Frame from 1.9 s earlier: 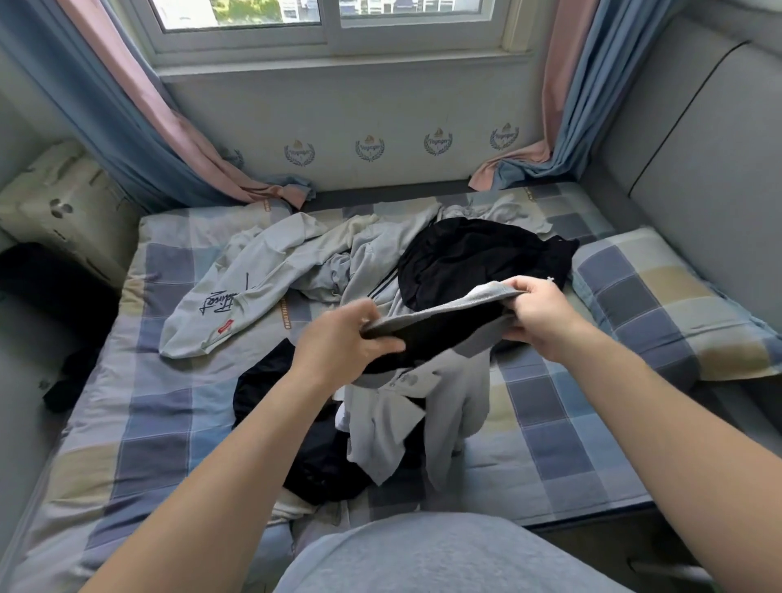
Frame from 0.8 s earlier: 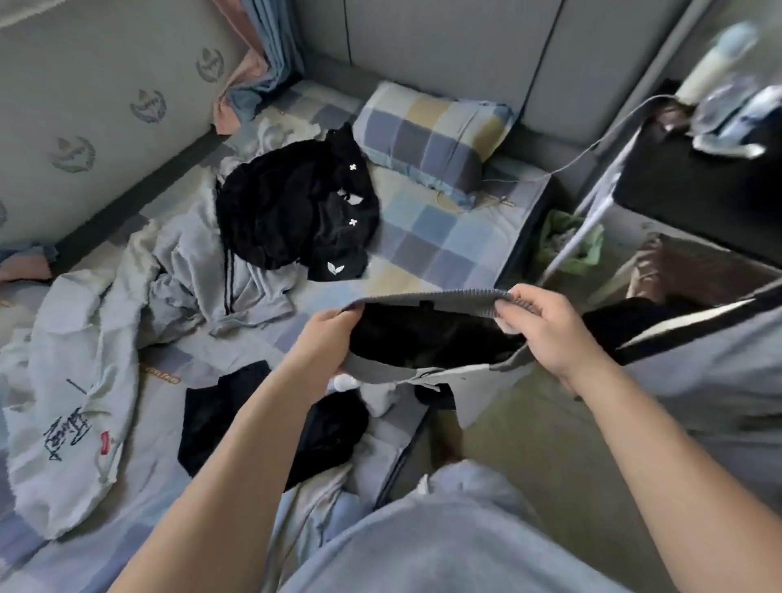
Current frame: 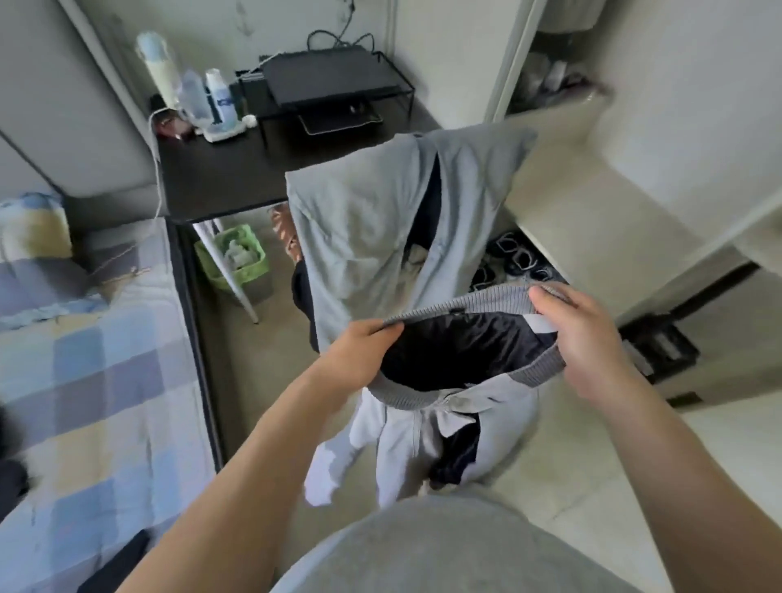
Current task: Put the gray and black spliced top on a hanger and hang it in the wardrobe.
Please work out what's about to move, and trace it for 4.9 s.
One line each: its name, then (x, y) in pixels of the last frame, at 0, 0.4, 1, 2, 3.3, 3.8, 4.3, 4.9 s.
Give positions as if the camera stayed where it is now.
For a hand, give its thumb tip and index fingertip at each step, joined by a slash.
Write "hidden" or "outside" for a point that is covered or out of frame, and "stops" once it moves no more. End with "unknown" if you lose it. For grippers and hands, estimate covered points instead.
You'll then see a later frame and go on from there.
gray and black spliced top: (440, 403) (618, 241) (683, 11) outside outside outside outside outside
left hand: (401, 320)/(410, 338) (570, 155)/(562, 196) outside outside outside outside unknown
right hand: (526, 286)/(510, 289) (718, 127)/(688, 162) outside outside unknown

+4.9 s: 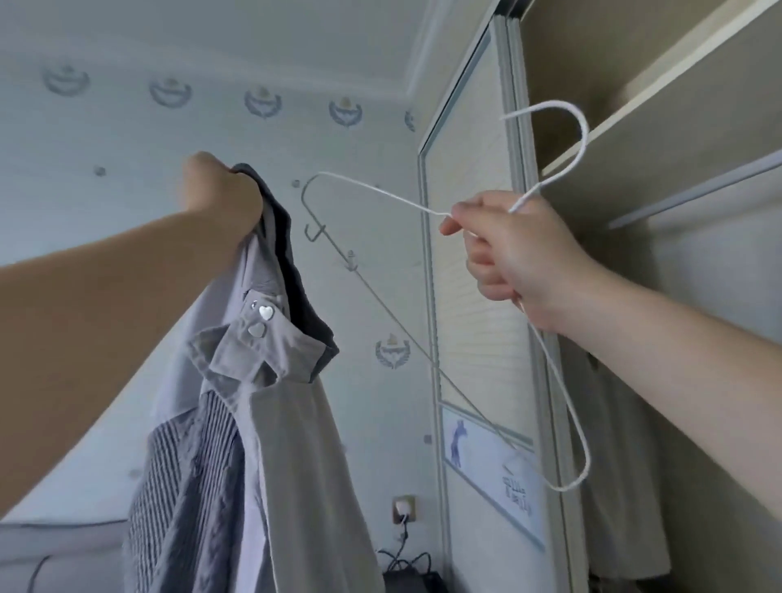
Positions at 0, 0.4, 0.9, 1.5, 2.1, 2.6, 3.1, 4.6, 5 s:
gray and black spliced top: (257, 416) outside hidden hidden hidden hidden hidden hidden hidden
white wire hanger: (458, 300) (65, 516) hidden hidden hidden hidden hidden hidden hidden
left hand: (222, 193)/(233, 188) outside unknown
right hand: (459, 215)/(449, 231) (92, 376)/(52, 432) unknown

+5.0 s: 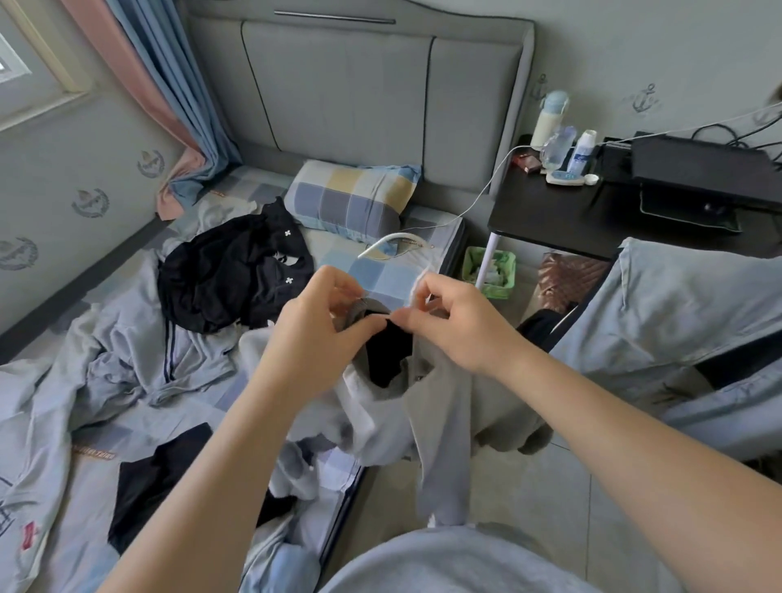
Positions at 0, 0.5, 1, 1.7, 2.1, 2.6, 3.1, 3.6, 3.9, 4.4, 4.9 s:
gray and black spliced top: (397, 410) (425, 402) (417, 402) (421, 387) (384, 384) (381, 375) (393, 374) (390, 367) (392, 365) (405, 364) (415, 357)
white wire hanger: (409, 300) (418, 310) (412, 300) (421, 292) (371, 274) (350, 269) (366, 261) (382, 263) (410, 255) (439, 266) (475, 257)
left hand: (376, 319)/(358, 297) (306, 286)/(314, 280) (372, 266)/(374, 275) (343, 293)/(345, 292) (297, 295)/(306, 294) (284, 292)/(303, 281) (297, 291)/(315, 273) (314, 289)/(319, 291) (325, 288)/(339, 279) (303, 264)/(288, 246) (292, 273)/(297, 290)
right hand: (392, 309)/(419, 319) (426, 309)/(424, 329) (405, 296)/(411, 315) (440, 284)/(444, 279) (496, 310)/(487, 314) (502, 279)/(496, 295) (521, 276)/(512, 291) (511, 256)/(498, 270) (473, 282)/(471, 257) (452, 270)/(446, 289) (486, 262)/(479, 276)

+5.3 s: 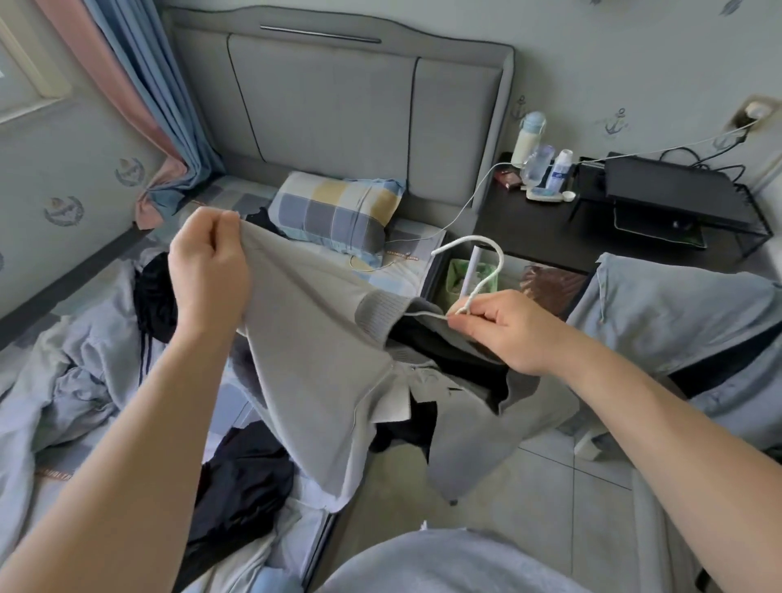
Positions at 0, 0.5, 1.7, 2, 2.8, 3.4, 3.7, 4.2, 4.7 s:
gray and black spliced top: (379, 379) (411, 408) (416, 389) (449, 390) (754, 370) outside outside outside outside
white wire hanger: (452, 318) (448, 298) (433, 262) (485, 274) outside outside outside hidden hidden
left hand: (222, 216)/(235, 242) (355, 301)/(361, 295) (343, 269)/(356, 271) (393, 274)/(406, 272) (781, 209)/outside outside outside outside unknown
right hand: (445, 316)/(452, 341) (452, 289)/(448, 317) (525, 303)/(533, 315) (579, 322)/(574, 332) outside outside outside unknown

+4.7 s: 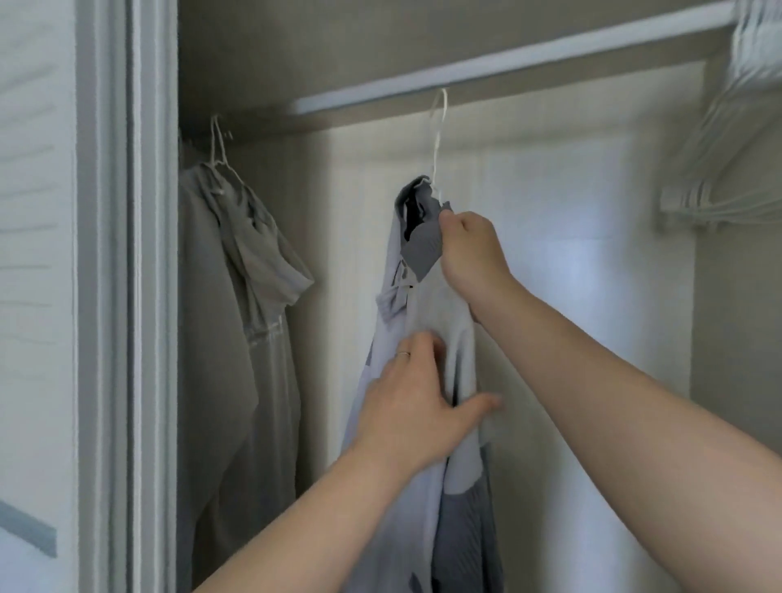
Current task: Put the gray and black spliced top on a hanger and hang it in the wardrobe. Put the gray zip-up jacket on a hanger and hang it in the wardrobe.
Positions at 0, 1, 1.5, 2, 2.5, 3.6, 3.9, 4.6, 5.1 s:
gray and black spliced top: (422, 403) (415, 285) (401, 315) (307, 316) (253, 328) (290, 344) hidden hidden hidden
white wire hanger: (436, 190) (421, 134) (417, 133) (299, 147) (246, 165) (239, 123) hidden hidden hidden
left hand: (501, 397)/(450, 363) (388, 281)/(395, 268) (357, 329)/(352, 315) (266, 304)/(276, 289) (215, 306)/(226, 296) outside unknown
right hand: (447, 212)/(454, 236) (418, 156)/(421, 163) (375, 199)/(385, 202) (315, 195)/(314, 209) (267, 219)/(257, 219) outside unknown

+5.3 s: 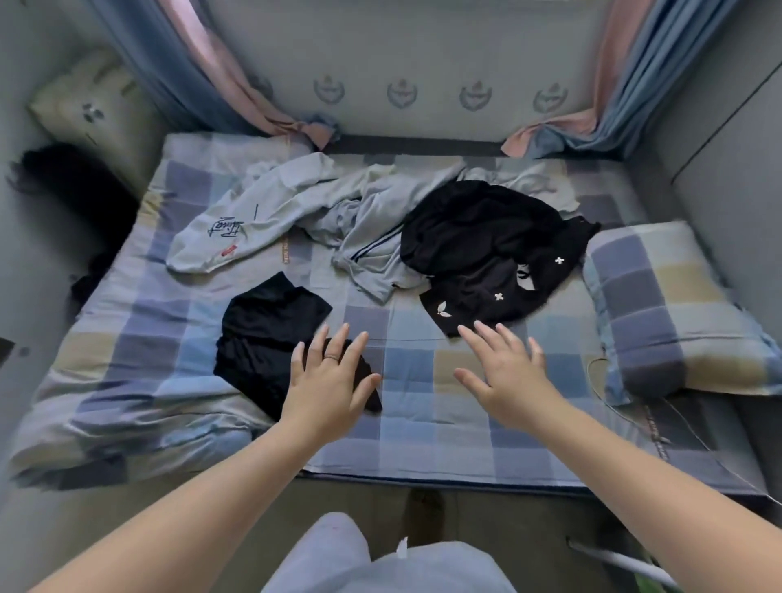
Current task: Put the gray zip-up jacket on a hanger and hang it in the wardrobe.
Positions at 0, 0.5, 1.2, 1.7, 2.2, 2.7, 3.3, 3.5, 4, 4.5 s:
gray zip-up jacket with navy stripes: (376, 230) (376, 230) (383, 272) (378, 271) (397, 318) (405, 331) (401, 332) (401, 329) (403, 322) (399, 319)
left hand: (375, 371)/(361, 331) (379, 334)/(374, 313) (363, 291)/(372, 274) (369, 304)/(374, 298) (398, 409)/(399, 405) (399, 440)/(397, 442) (395, 305)/(382, 283) (393, 312)/(379, 281) (395, 306)/(379, 279) (379, 322)/(382, 316)
right hand: (456, 365)/(462, 322) (440, 322)/(448, 303) (375, 308)/(378, 285) (395, 309)/(388, 304) (429, 419)/(421, 411) (412, 427)/(414, 426) (407, 297)/(415, 277) (407, 295)/(424, 268) (405, 286)/(418, 277) (415, 311)/(425, 310)

